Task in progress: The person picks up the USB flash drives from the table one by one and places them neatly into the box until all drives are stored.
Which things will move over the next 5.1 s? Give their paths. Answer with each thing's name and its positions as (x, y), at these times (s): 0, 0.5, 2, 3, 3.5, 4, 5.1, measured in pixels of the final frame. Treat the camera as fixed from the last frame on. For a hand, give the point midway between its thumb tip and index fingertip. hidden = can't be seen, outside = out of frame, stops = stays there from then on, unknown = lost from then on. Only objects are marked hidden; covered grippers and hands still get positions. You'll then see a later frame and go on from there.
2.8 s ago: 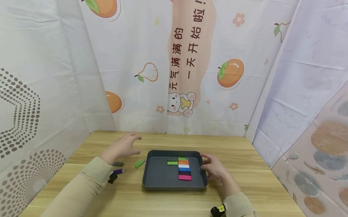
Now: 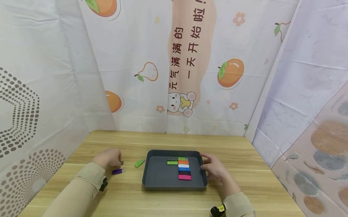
gray USB flash drive: (120, 163) (120, 163) (127, 151) (135, 143) (141, 145) (149, 146) (166, 151)
left hand: (115, 166) (115, 167) (124, 154) (134, 145) (139, 148) (147, 149) (164, 153)

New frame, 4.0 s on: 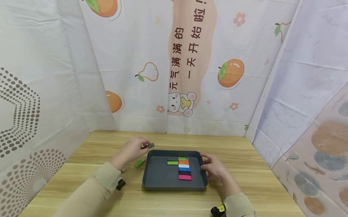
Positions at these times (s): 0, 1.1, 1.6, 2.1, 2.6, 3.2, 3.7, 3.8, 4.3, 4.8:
gray USB flash drive: (149, 146) (166, 151) (173, 154) (175, 159) (175, 164) (175, 166) stops
left hand: (148, 150) (164, 153) (170, 157) (172, 161) (170, 166) (169, 168) (170, 168) (170, 169) (171, 166) (173, 158)

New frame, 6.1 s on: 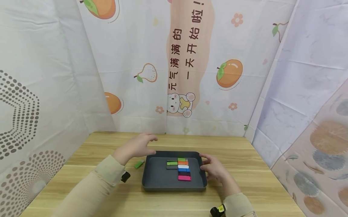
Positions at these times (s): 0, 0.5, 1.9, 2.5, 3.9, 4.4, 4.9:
left hand: (155, 148) (145, 150) (127, 162) (121, 168) (114, 174) stops

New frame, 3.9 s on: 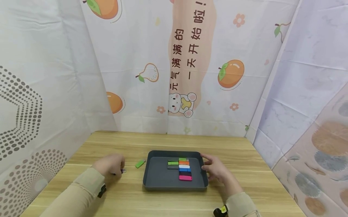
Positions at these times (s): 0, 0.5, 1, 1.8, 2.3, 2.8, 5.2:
purple USB flash drive: (122, 171) (122, 171) (122, 171) (122, 171) (122, 171) (122, 171) (153, 149)
left hand: (115, 173) (115, 175) (115, 174) (114, 174) (114, 174) (114, 174) (152, 153)

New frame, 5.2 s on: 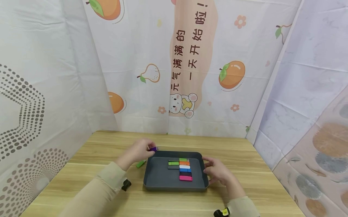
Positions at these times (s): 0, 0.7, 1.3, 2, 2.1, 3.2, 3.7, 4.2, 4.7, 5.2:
purple USB flash drive: (153, 149) (166, 157) (172, 164) (175, 170) stops
left hand: (153, 153) (164, 161) (169, 168) (172, 173) (171, 174) (172, 174) (172, 170) (169, 154) (157, 143) (146, 144)

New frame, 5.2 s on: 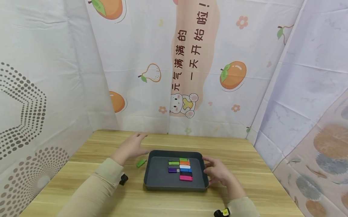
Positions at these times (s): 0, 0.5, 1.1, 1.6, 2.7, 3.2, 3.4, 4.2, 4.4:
green USB flash drive: (141, 163) (141, 163) (141, 163) (143, 161) (139, 161) (140, 162) (140, 162) (140, 152) (141, 148)
left hand: (147, 144) (140, 153) (140, 162) (140, 164) (133, 164) (134, 165) (134, 166) (138, 156) (138, 152)

